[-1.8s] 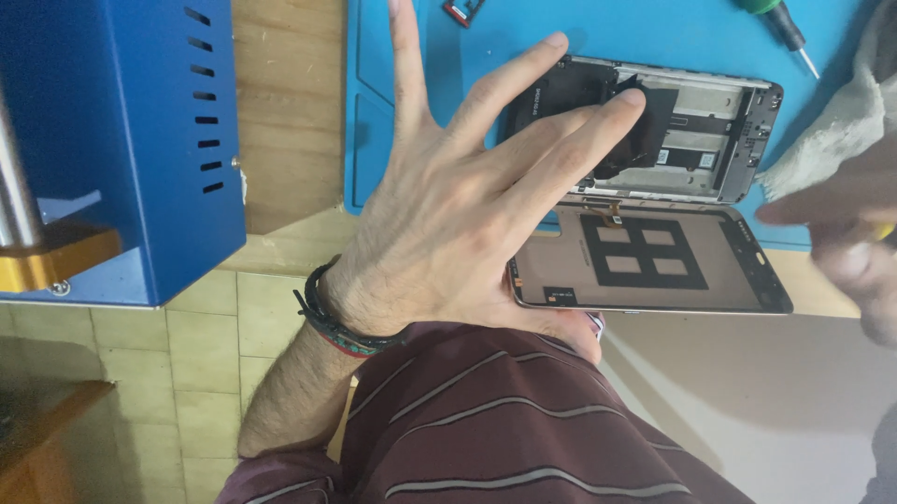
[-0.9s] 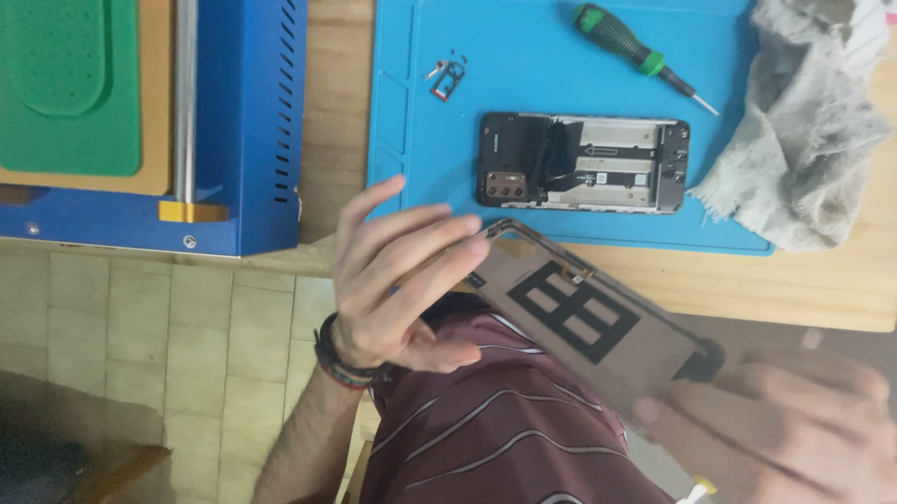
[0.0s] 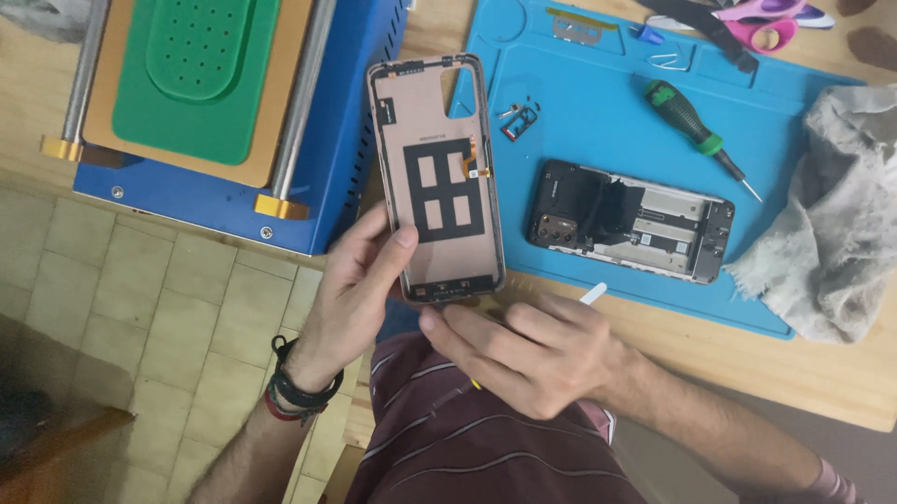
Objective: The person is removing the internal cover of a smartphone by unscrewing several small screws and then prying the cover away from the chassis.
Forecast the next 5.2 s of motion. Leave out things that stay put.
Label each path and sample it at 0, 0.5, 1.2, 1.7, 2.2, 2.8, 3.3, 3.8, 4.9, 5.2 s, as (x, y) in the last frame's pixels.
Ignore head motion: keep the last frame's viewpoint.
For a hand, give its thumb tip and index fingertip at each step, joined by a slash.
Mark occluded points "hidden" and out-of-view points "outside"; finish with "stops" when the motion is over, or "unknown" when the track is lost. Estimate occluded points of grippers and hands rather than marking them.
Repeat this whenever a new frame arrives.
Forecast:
pink phone back cover: (436, 179) (440, 132) (439, 147) (447, 140) (462, 113) stops
black and yellow pry tool: (526, 343) (763, 195) (759, 192) (743, 193) hidden hidden (734, 184) stops
left hand: (413, 229)/(445, 204) (411, 184)/(373, 114) (449, 193)/(396, 144) (485, 216)/(404, 148) (473, 216)/(418, 166) (457, 210)/(452, 170) (473, 182)/(474, 144) (508, 167)/(487, 133) (550, 199)/(546, 172) (501, 167)/(466, 95)
right hand: (447, 328)/(434, 316) (737, 189)/(753, 163) (726, 188)/(730, 169) (727, 181)/(730, 171) (605, 107)/(610, 96) (674, 120)/(676, 118) (744, 167)/(746, 165) (762, 185)/(760, 178) (759, 168)/(758, 163) (760, 163)/(758, 165)

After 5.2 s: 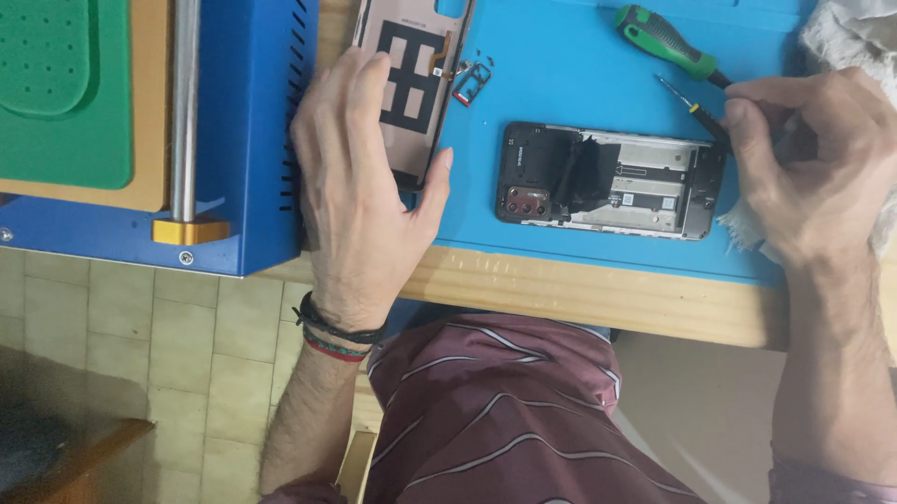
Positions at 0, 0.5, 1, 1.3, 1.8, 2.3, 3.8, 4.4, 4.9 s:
black and yellow pry tool: (715, 129) (715, 129) (715, 129) (715, 129) (715, 129) (715, 129) (710, 215) (622, 244) (602, 240)
left hand: (445, 142)/(382, 64) (433, 137)/(378, 64) (478, 128)/(446, 76) (501, 125)/(451, 78) (555, 236)/(540, 132) (548, 235)/(536, 112) (538, 231)/(526, 133) (535, 210)/(507, 141) (540, 214)/(507, 144)
right hand: (740, 97)/(739, 99) (738, 99)/(732, 100) (737, 105)/(731, 106) (736, 113)/(736, 104) (732, 130)/(734, 113) (753, 129)/(761, 109) (719, 224)/(704, 218) (600, 243)/(612, 232) (571, 242)/(587, 237)

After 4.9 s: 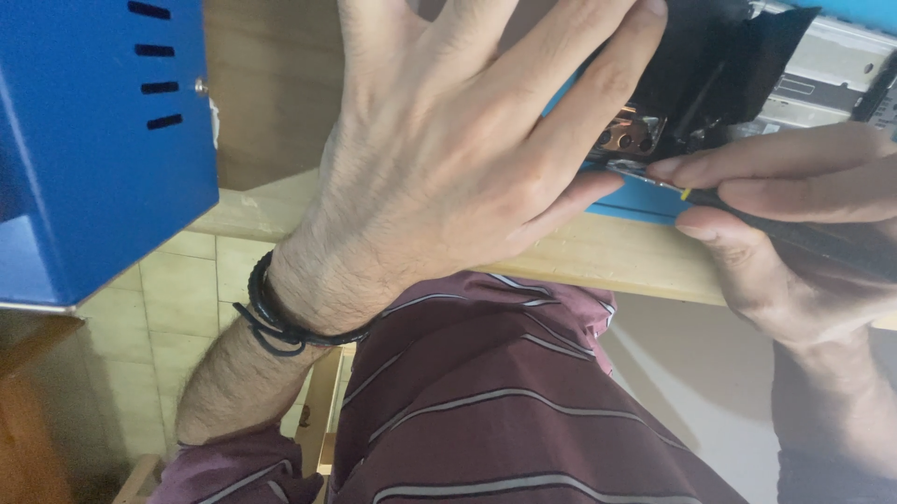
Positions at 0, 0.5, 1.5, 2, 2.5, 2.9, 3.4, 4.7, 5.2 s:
opened black smartphone chassis: (736, 73) (732, 67) (741, 73) (740, 72) (741, 72) (750, 76) (764, 89) (822, 88) (860, 93)
black and yellow pry tool: (785, 232) (786, 222) (825, 206) (802, 245) (810, 264) (821, 291) (761, 321) outside outside
left hand: (622, 145)/(632, 10) (607, 150)/(625, 7) (614, 161)/(626, 7) (612, 165)/(627, 6) (620, 161)/(625, 8) (616, 159)/(627, 9) (612, 162)/(638, 4) (663, 185)/outside (776, 236)/outside
right hand: (673, 199)/(682, 185) (698, 189)/(698, 180) (724, 181)/(758, 185) (669, 199)/(672, 183) (665, 196)/(669, 201) (653, 207)/(662, 222) (643, 220)/(654, 223) outside outside

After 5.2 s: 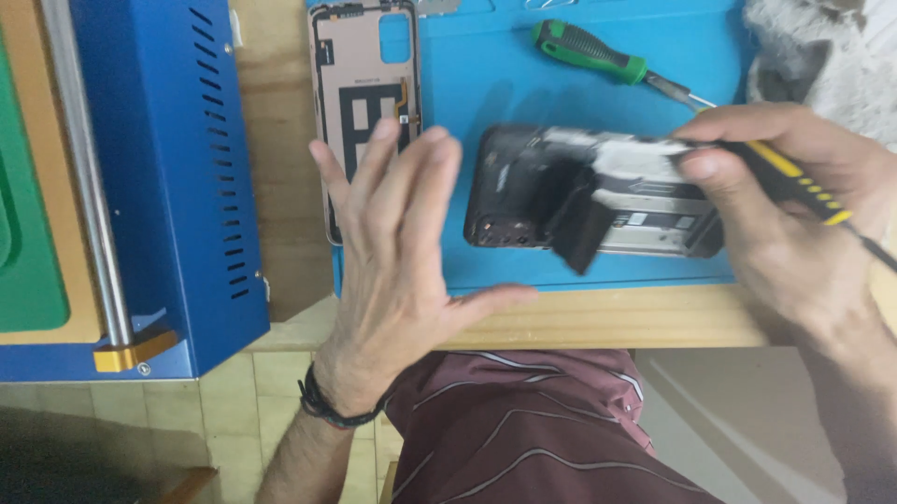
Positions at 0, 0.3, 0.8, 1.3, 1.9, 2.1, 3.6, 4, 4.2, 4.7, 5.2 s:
opened black smartphone chassis: (603, 193) (667, 174) (664, 244) (687, 260) (718, 253) (714, 255) (543, 263) stops
black and yellow pry tool: (785, 175) (858, 308) outside outside (867, 273) (869, 271) (618, 165) stops
green and black screwdriver: (610, 60) (610, 60) (610, 60) (610, 60) (610, 60) (610, 60) hidden (705, 113) (685, 113) (674, 162) (643, 141)
left hand: (551, 287)/(453, 151) (689, 334)/(663, 151) (636, 258)/(695, 204) (624, 225)/(630, 258) (672, 204)/(633, 263) (658, 194)/(624, 255) (456, 317)/(496, 268) (496, 277)/(567, 249) (528, 284)/(560, 262) (541, 286)/(556, 266) (523, 292)/(552, 271)
right hand: (689, 152)/(693, 138) (778, 240)/(773, 239) (895, 303)/(882, 267) outside/(877, 259) (715, 376)/(816, 288) (752, 358)/(831, 277) unknown

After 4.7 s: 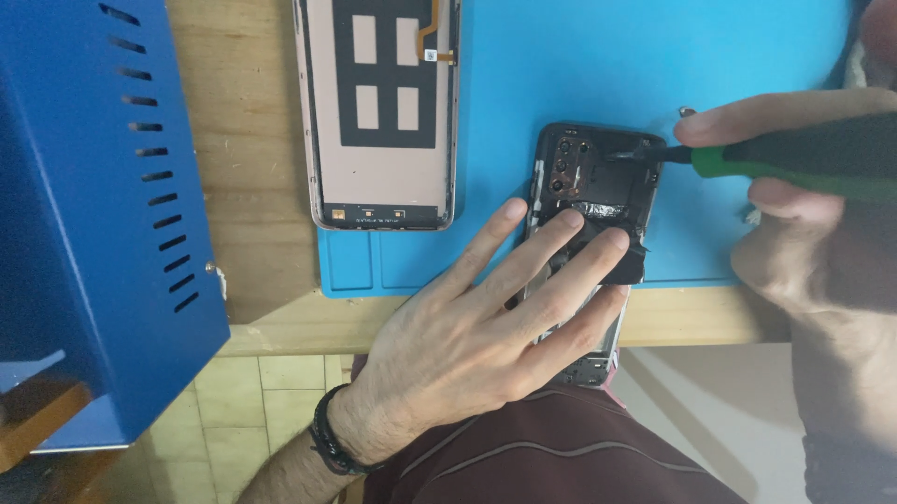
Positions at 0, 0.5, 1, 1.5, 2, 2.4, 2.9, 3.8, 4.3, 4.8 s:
green and black screwdriver: (778, 158) (788, 138) (809, 117) (795, 123) (800, 101) (805, 89) (803, 92) (816, 128) (828, 128) (832, 109)
left hand: (598, 302)/(628, 282) (584, 313)/(622, 288) (583, 316)/(629, 291) (572, 406)/(620, 300) (580, 399)/(616, 299) (581, 398)/(615, 298) (581, 397)/(616, 298) (583, 397)/(618, 296) (602, 405)/(626, 302) (596, 407)/(626, 307)
right hand: (792, 128)/(693, 135) outside/(863, 32) (882, 163)/outside outside outside outside outside (868, 171)/outside outside outside

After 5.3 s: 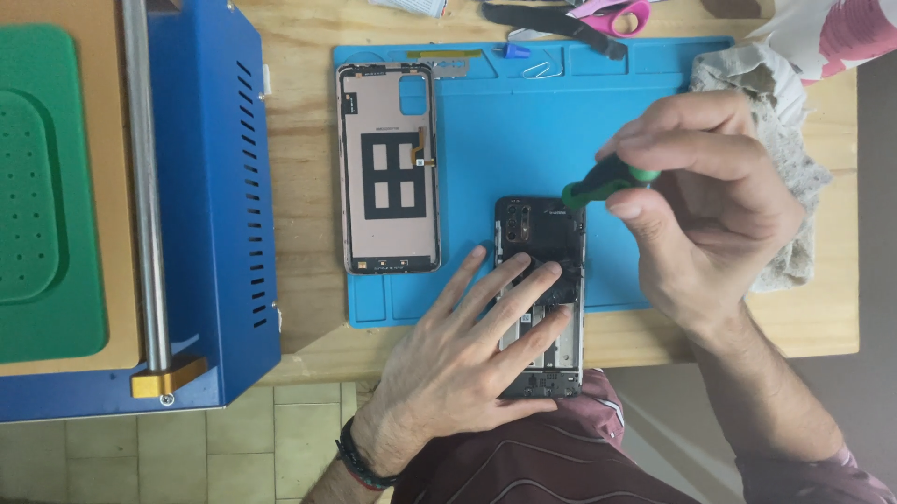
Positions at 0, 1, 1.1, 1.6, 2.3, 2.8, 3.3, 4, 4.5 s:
green and black screwdriver: (603, 182) (595, 172) (610, 174) (601, 174) (679, 154) (711, 124) (704, 132) (644, 121) (590, 103)
tiny screw: hidden hidden hidden hidden (548, 206) (564, 199) (569, 196) (528, 180) (484, 179)
left hand: (566, 408)/(564, 312) (569, 409)/(564, 312) (565, 408)/(562, 312) (574, 416)/(564, 314) (576, 418)/(574, 303) (544, 241)/(520, 218) (527, 195)/(501, 208) (454, 232)/(450, 235) (453, 203)/(429, 183)
right hand: (634, 189)/(635, 142) (663, 184)/(646, 128) (638, 188)/(663, 132) (641, 199)/(645, 129) (715, 156)/(732, 105) (774, 110)/(758, 73) (765, 128)/(745, 93) (693, 99)/(715, 72) (643, 67)/(650, 53)

